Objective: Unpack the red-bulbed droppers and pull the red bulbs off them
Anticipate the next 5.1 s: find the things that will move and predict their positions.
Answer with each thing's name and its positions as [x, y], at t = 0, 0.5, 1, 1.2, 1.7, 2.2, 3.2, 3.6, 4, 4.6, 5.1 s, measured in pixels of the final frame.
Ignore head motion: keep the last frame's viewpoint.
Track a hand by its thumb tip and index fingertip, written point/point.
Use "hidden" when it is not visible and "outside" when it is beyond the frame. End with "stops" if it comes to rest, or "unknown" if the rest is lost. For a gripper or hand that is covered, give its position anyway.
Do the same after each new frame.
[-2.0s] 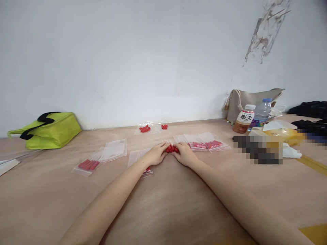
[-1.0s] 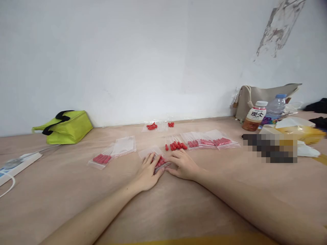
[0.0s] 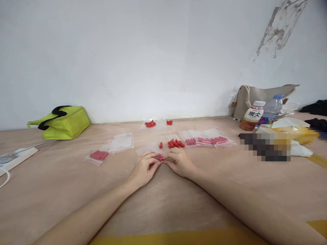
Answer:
clear zip bag of droppers: [152, 154] [152, 154] [152, 153] [151, 154] [157, 159] [157, 163] [157, 163] stops
bunch of red-bulbed droppers: hidden hidden hidden hidden hidden hidden hidden hidden [164, 159] [173, 156] [187, 148]
left hand: [160, 162]/[163, 164] [160, 164]/[160, 164] [161, 162]/[163, 163] [159, 160]/[161, 162] [154, 158]/[158, 152] [157, 169]/[159, 165] [157, 166]/[157, 164] [157, 166]/[157, 163] [158, 166]/[156, 163] stops
right hand: [166, 161]/[164, 160] [166, 161]/[164, 162] [165, 160]/[161, 163] [163, 161]/[161, 165] [169, 159]/[170, 163] [170, 159]/[167, 154] [166, 164]/[170, 167] [165, 167]/[163, 158] [163, 166]/[163, 161] [171, 157]/[172, 156] [189, 145]/[190, 143]

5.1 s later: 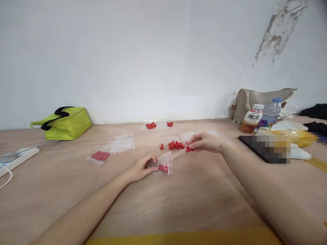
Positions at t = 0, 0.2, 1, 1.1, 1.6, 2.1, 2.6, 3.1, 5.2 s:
clear zip bag of droppers: [160, 164] [158, 169] [157, 170] [157, 170] [157, 170] [156, 168] [158, 169] [157, 170] [124, 143]
clear zip bag of droppers: [101, 154] [101, 154] [101, 154] [101, 154] [101, 154] [101, 154] [101, 154] [101, 154] [103, 185]
bunch of red-bulbed droppers: [187, 150] [190, 131] [166, 142] [169, 143] hidden hidden hidden hidden hidden
bunch of red-bulbed droppers: [161, 167] [158, 172] [159, 173] [159, 173] [159, 173] [159, 168] [174, 161] [189, 130] hidden
left hand: [157, 169]/[155, 164] [156, 168]/[155, 160] [165, 140]/[165, 142] [164, 140]/[164, 142] [161, 153]/[164, 149] [161, 171]/[165, 159] [158, 179]/[165, 161] [158, 182]/[167, 174] [102, 180]/[96, 187]
right hand: [190, 147]/[190, 144] [192, 130]/[194, 129] [163, 145]/[164, 140] [168, 144]/[168, 142] [173, 169]/[172, 170] [163, 174]/[163, 170] [176, 168]/[175, 160] [193, 127]/[192, 126] [183, 154]/[181, 155]

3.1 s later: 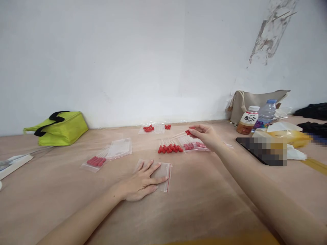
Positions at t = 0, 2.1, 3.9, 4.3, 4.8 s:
clear zip bag of droppers: [154, 175] [121, 148] stops
clear zip bag of droppers: [97, 160] [99, 194] [161, 173] stops
left hand: [155, 189]/[165, 180] [97, 188]/[91, 195] [172, 165]/[174, 167] [171, 165]/[174, 169] [169, 165]/[173, 169]
right hand: [190, 131]/[189, 129] [181, 158]/[179, 159] [173, 169]/[177, 174] [178, 172]/[176, 174] [177, 169]/[176, 173]

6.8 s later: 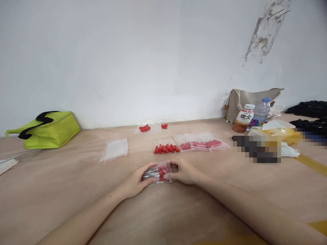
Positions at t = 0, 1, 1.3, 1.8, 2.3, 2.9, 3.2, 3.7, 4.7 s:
bunch of red-bulbed droppers: [161, 171] [177, 162] [192, 147] [178, 142] [171, 143] [169, 146] hidden hidden hidden
left hand: [155, 178]/[157, 164] [152, 177]/[155, 165] [146, 171]/[151, 163] [165, 155]/[164, 142] [159, 152]/[163, 146] [158, 156]/[156, 144] [157, 156]/[155, 143] [157, 156]/[152, 142] [150, 175]/[156, 169]
right hand: [166, 178]/[163, 171] [179, 165]/[179, 159] [196, 145]/[195, 143] [176, 145]/[180, 141] [168, 146]/[170, 142] [166, 154]/[169, 142] [164, 142]/[162, 139] [163, 139]/[160, 138] [170, 172]/[170, 175]

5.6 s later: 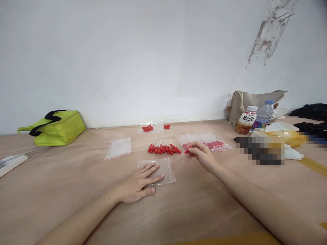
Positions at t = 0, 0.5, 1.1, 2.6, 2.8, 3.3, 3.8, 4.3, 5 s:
clear zip bag of droppers: [157, 172] [156, 172] [158, 171] [117, 148] stops
clear zip bag of droppers: [201, 141] [201, 141] [201, 141] [202, 142] [199, 135] [162, 171] [164, 174] stops
pair of red-bulbed droppers: [186, 151] [181, 141] [178, 148] hidden hidden hidden hidden hidden hidden
left hand: [154, 192]/[163, 177] [165, 191]/[173, 171] [161, 172]/[165, 164] [113, 141]/[106, 141] [121, 140]/[116, 138] [146, 150]/[146, 148] [162, 171]/[165, 164] [167, 166]/[175, 168] [169, 167]/[169, 168]
right hand: [189, 149]/[190, 149] [182, 144]/[182, 142] [179, 151]/[177, 150] [201, 143]/[203, 146] [211, 128]/[212, 129] [172, 155]/[176, 159] [171, 171]/[174, 163] [167, 171]/[174, 162] [170, 167]/[174, 162]

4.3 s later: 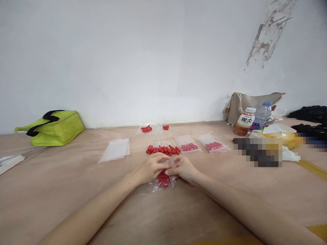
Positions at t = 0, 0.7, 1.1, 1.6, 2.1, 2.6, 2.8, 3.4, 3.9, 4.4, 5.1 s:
bunch of red-bulbed droppers: hidden hidden hidden hidden hidden hidden hidden [161, 170] [163, 169] [173, 166] [190, 136]
left hand: [166, 167]/[173, 169] [167, 168]/[167, 170] [163, 164]/[166, 167] [165, 168]/[167, 169] [165, 167]/[162, 172] [154, 174]/[159, 162] [154, 182]/[159, 164] [154, 180]/[159, 163] [156, 181]/[160, 165] stops
right hand: [165, 173]/[173, 163] [169, 168]/[172, 164] [170, 170]/[164, 171] [171, 168]/[168, 171] [171, 171]/[172, 174] [170, 169]/[167, 172] [167, 170]/[166, 172] [166, 176]/[165, 170] [163, 174]/[165, 172] [172, 166]/[172, 163] [189, 138]/[189, 137]

